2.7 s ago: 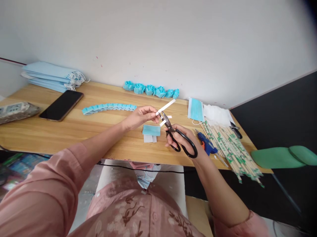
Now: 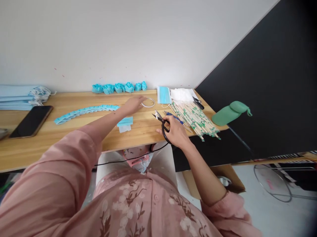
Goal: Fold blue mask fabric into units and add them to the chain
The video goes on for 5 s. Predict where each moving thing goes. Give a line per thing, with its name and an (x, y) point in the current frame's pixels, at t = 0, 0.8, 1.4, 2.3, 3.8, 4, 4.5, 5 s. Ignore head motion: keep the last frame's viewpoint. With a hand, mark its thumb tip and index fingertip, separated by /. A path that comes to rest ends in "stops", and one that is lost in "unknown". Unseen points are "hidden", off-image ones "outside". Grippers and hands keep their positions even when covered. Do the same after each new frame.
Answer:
black-handled scissors: (164, 126) (158, 121) (148, 119) (154, 118) (150, 124) (151, 124) (151, 124) (156, 123)
small white tape piece: (158, 116) (150, 112) (139, 108) (146, 108) (139, 111) (140, 111) (140, 111) (144, 120)
left hand: (143, 106)/(147, 100) (130, 112)/(132, 112) (131, 111)/(131, 110) (133, 105)/(131, 111) (136, 115)/(139, 115) (138, 116)/(140, 115) (137, 120)/(140, 116) (123, 114)/(126, 112)
right hand: (158, 129)/(163, 120) (158, 114)/(153, 119) (147, 122)/(146, 113) (154, 113)/(149, 117) (152, 117)/(143, 121) (152, 117)/(145, 122) (153, 117)/(145, 121) (155, 116)/(151, 122)

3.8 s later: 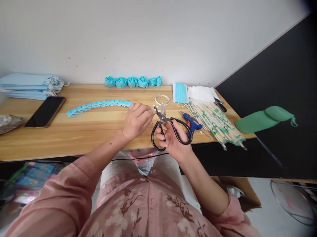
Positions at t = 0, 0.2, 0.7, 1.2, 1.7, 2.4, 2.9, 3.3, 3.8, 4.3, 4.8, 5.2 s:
blue and white mask fabric piece: (140, 119) (140, 119) (140, 119) (140, 119) (138, 120) (136, 118) (134, 101) (135, 103) (131, 107) (130, 106) (131, 107) (132, 109)
small white tape piece: (156, 109) (157, 110) (156, 110) (158, 119) (159, 119) hidden hidden hidden hidden hidden hidden hidden
left hand: (152, 114)/(155, 114) (154, 115)/(156, 114) (153, 120)/(156, 115) (137, 112)/(140, 109) (138, 119)/(140, 117) (134, 111)/(135, 114) (139, 102)/(144, 109) (137, 101)/(139, 105) (138, 104)/(138, 110) (139, 106)/(135, 111) (139, 112)/(138, 110) (139, 112)/(138, 111)
right hand: (171, 118)/(160, 122) (171, 118)/(162, 123) (170, 118)/(162, 122) (171, 117)/(166, 123) (184, 119)/(178, 117) (142, 116)/(140, 108) (143, 111)/(137, 103) (143, 106)/(147, 93) (142, 108)/(140, 102) (142, 110)/(141, 109) stops

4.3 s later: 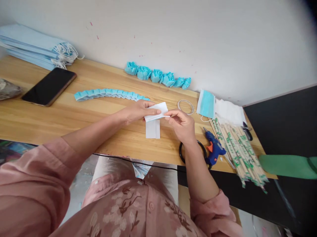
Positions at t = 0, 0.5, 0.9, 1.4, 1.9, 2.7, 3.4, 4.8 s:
blue and white mask fabric piece: (157, 112) (157, 114) (157, 116) (159, 112) (159, 114) (165, 106) (160, 97) (160, 99)
left hand: (165, 114)/(157, 115) (163, 120)/(160, 115) (162, 120)/(160, 117) (163, 120)/(164, 113) (160, 119)/(165, 110) (166, 110)/(160, 117) (160, 102)/(157, 110) (156, 99)/(154, 106)
right hand: (165, 117)/(164, 115) (164, 116)/(164, 116) (164, 116)/(165, 116) (164, 115)/(167, 108) (162, 116)/(164, 104) (168, 111)/(173, 97) (191, 76)/(180, 74) (166, 106)/(167, 107)

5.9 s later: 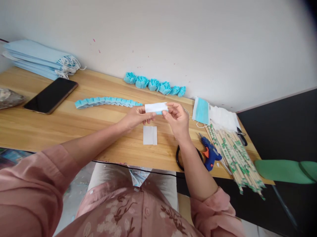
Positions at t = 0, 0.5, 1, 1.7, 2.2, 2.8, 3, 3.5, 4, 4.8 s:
blue and white mask fabric piece: (157, 109) (156, 108) (157, 115) (154, 113) (154, 112) (155, 112) (155, 112) (158, 116) (158, 118) (162, 119)
left hand: (160, 115)/(154, 116) (159, 115)/(154, 117) (158, 117)/(152, 120) (157, 112)/(149, 119) (156, 114)/(150, 119) (154, 107)/(152, 113) (154, 106)/(151, 112) (158, 114)/(155, 118) (157, 118)/(155, 102) (159, 121)/(153, 126)
right hand: (162, 111)/(166, 106) (162, 111)/(166, 104) (157, 114)/(160, 102) (157, 114)/(156, 111) (152, 119)/(154, 108) (153, 119)/(153, 106) (153, 119)/(153, 106) (154, 117)/(155, 112) (154, 116)/(154, 113) (167, 106)/(166, 113)

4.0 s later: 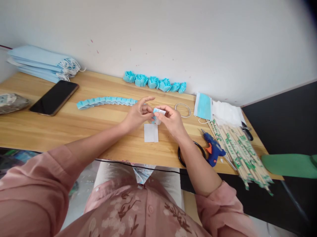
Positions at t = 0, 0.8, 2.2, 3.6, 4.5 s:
blue and white mask fabric piece: (158, 115) (162, 115) (153, 105) (148, 103) (151, 104)
left hand: (157, 115)/(154, 99) (159, 118)/(154, 123) (154, 105)/(148, 112) (147, 99)/(148, 102) (153, 106)/(154, 104)
right hand: (154, 113)/(154, 110) (167, 103)/(166, 110) (153, 113)/(155, 101) (163, 108)/(162, 103) (154, 114)/(149, 113)

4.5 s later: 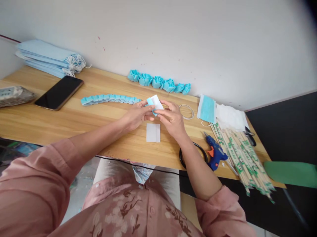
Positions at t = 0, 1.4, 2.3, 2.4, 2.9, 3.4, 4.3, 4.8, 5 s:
blue and white mask fabric piece: (155, 104) (156, 105) (157, 105) (157, 104) (159, 106) (162, 107) (160, 117) (156, 115) (156, 114)
left hand: (157, 106)/(158, 104) (158, 110)/(159, 107) (158, 104)/(156, 105) (160, 106)/(158, 105) (154, 109)/(153, 96) (160, 109)/(159, 108) (161, 113)/(157, 118) (158, 109)/(154, 115) (157, 109)/(154, 114)
right hand: (158, 114)/(153, 113) (162, 110)/(163, 112) (160, 111)/(160, 106) (161, 110)/(160, 105) (161, 109)/(158, 113) (160, 111)/(162, 117) (162, 109)/(162, 112) (162, 112)/(161, 112) (160, 114)/(159, 113)

